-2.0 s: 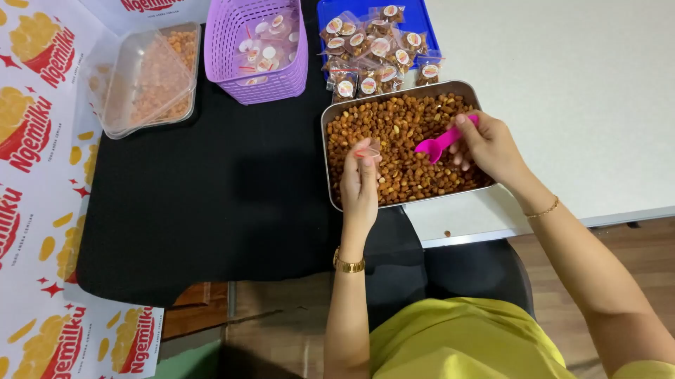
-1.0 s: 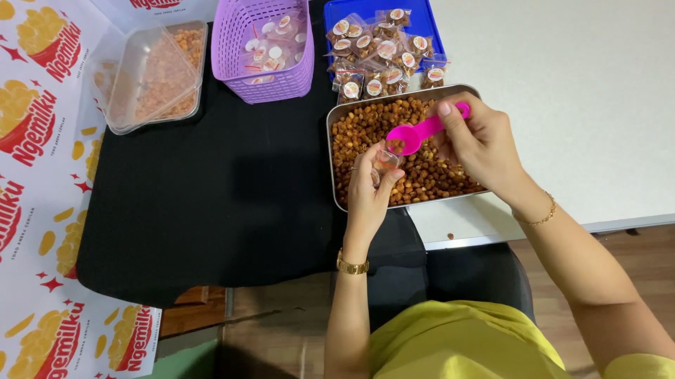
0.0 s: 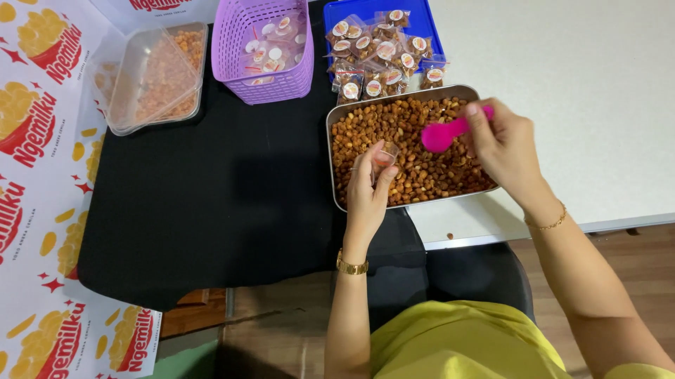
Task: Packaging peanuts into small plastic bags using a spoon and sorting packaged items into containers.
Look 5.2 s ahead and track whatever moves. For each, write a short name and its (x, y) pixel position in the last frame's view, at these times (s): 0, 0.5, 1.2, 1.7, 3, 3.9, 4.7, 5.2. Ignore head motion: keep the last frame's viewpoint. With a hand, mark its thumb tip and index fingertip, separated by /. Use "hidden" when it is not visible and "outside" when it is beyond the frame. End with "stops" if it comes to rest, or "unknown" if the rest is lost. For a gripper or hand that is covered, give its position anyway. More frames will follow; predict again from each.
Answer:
pink plastic spoon: (457, 127) (445, 147) (438, 135) (470, 141) (476, 169) (488, 174) stops
small clear zip bag with sticker: (383, 161) (386, 162) (385, 166) (375, 158) (390, 155) (392, 152) (403, 161) (406, 175)
left hand: (393, 166)/(381, 143) (397, 168)/(383, 143) (399, 170)/(383, 145) (369, 159)/(376, 141) (391, 160)/(396, 154) (397, 157)/(396, 160) (404, 152)/(406, 158) (408, 147)/(405, 165)
right hand: (470, 107)/(457, 119) (456, 126)/(449, 140) (456, 127)/(441, 124) (474, 144)/(469, 135) (466, 202)/(467, 182) (468, 199)/(483, 165) (413, 159)/(412, 166) (412, 160)/(409, 165)

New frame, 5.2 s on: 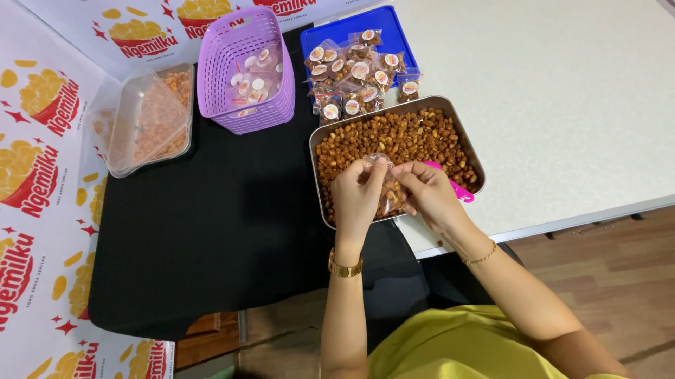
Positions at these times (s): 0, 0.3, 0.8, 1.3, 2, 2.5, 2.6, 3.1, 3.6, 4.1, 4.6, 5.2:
small clear zip bag with sticker: (387, 186) (388, 182) (385, 186) (384, 190) (387, 177) (382, 181) (382, 179) (384, 182) (385, 183) (387, 186) (388, 183) (389, 155)
left hand: (384, 160)/(384, 177) (373, 159)/(376, 172) (368, 161)/(371, 170) (370, 163)/(372, 171) (375, 164)/(376, 165) (388, 172)/(383, 170) (386, 172)/(384, 172) (384, 174)/(381, 176) (381, 174)/(380, 178) (385, 177)/(379, 181) (378, 175)/(374, 180) (379, 178)/(369, 153)
right hand: (392, 171)/(391, 176) (396, 168)/(394, 173) (396, 175)/(391, 178) (391, 173)/(387, 181) (396, 163)/(395, 161) (386, 169)/(387, 168) (386, 170)/(389, 171) (385, 175)/(388, 174) (389, 177)/(390, 176) (391, 177)/(394, 177) (397, 170)/(398, 171) (384, 174)/(388, 158)

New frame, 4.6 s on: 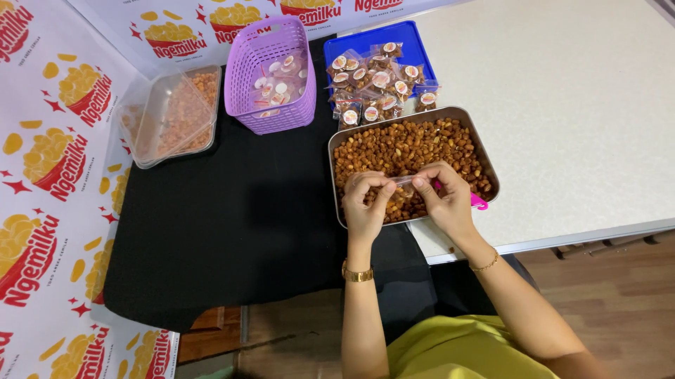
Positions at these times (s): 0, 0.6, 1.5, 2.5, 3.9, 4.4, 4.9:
small clear zip bag with sticker: (403, 189) (406, 163) (410, 166) (385, 166) (428, 169) (455, 79) (430, 85)
left hand: (394, 181)/(389, 186) (394, 184)/(386, 160) (397, 183)/(397, 174) (390, 178)/(382, 163) (382, 178)/(384, 170) (377, 177)/(385, 168) (383, 171)/(392, 165)
right hand: (412, 177)/(414, 178) (400, 181)/(404, 166) (396, 179)/(402, 171) (398, 185)/(395, 171) (431, 155)/(415, 159) (457, 66)/(456, 61) (420, 83)/(441, 53)

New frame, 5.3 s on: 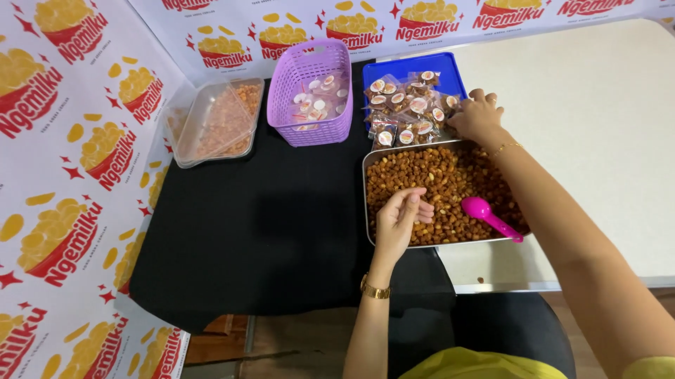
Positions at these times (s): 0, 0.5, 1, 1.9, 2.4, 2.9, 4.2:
small clear zip bag with sticker: hidden hidden hidden (391, 147) (449, 281) (428, 305) (437, 297)
left hand: (415, 196)/(426, 191) (326, 91)/(330, 89) (328, 124)/(327, 128) (382, 141)/(383, 137) (421, 299)/(437, 278) (407, 282)/(437, 307) (434, 297)/(436, 307)
right hand: (449, 122)/(462, 108) (520, 146)/(519, 139) (540, 159)/(539, 157) (500, 188)/(499, 181) (477, 267)/(462, 267) (438, 292)/(435, 278) (443, 310)/(445, 314)

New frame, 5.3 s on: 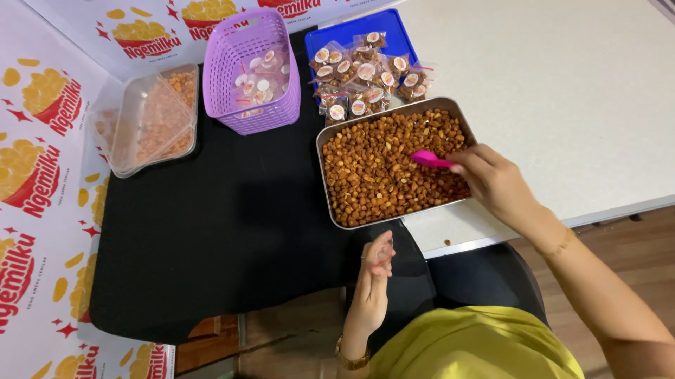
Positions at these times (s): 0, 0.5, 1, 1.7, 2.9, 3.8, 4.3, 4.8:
pink plastic spoon: (441, 163) (420, 134) (396, 143) (406, 129) (409, 142) (406, 128) (387, 133) (405, 115)
small clear zip bag with sticker: (384, 256) (360, 185) (356, 159) (366, 161) (340, 159) (349, 157) (360, 163) (345, 153)
left hand: (375, 268)/(389, 237) (363, 195)/(353, 164) (371, 156)/(350, 141) (385, 165)/(361, 144) (354, 158)/(331, 142) (363, 160)/(343, 143) (377, 162)/(354, 143) (346, 161)/(339, 141)
right hand: (455, 170)/(449, 155) (423, 131)/(424, 128) (405, 131)/(401, 139) (415, 120)/(414, 120) (415, 131)/(414, 136) (418, 114)/(415, 118) (392, 127)/(391, 130) (415, 108)/(408, 108)

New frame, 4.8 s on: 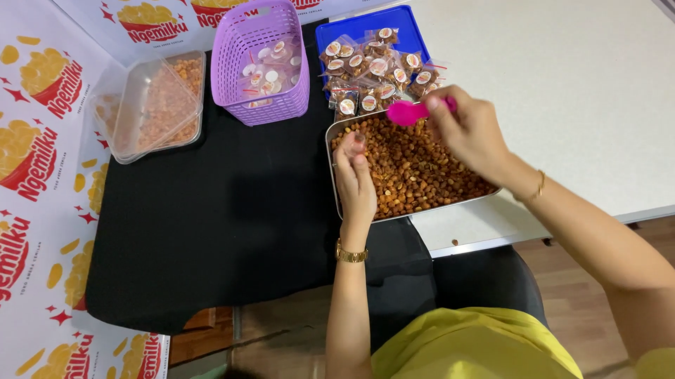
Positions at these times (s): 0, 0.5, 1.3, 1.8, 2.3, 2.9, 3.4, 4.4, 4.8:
pink plastic spoon: (421, 109) (403, 122) (419, 115) (412, 124) (428, 139) (443, 112) (423, 121) (441, 138) (452, 174)
small clear zip bag with sticker: (356, 146) (353, 152) (374, 155) (370, 152) (370, 152) (380, 155) (381, 155) (363, 163) (368, 167)
left hand: (358, 154)/(350, 134) (345, 159)/(347, 137) (389, 162)/(370, 136) (383, 158)/(364, 134) (383, 160)/(362, 134) (395, 161)/(371, 134) (394, 161)/(370, 132) (338, 159)/(356, 134) (341, 157)/(375, 129)
right hand: (431, 103)/(423, 103) (411, 108)/(403, 116) (432, 91)/(422, 108) (425, 117)/(417, 123) (432, 123)/(428, 132) (465, 85)/(449, 103) (442, 99)/(430, 114) (451, 138)/(440, 129) (453, 187)/(451, 176)

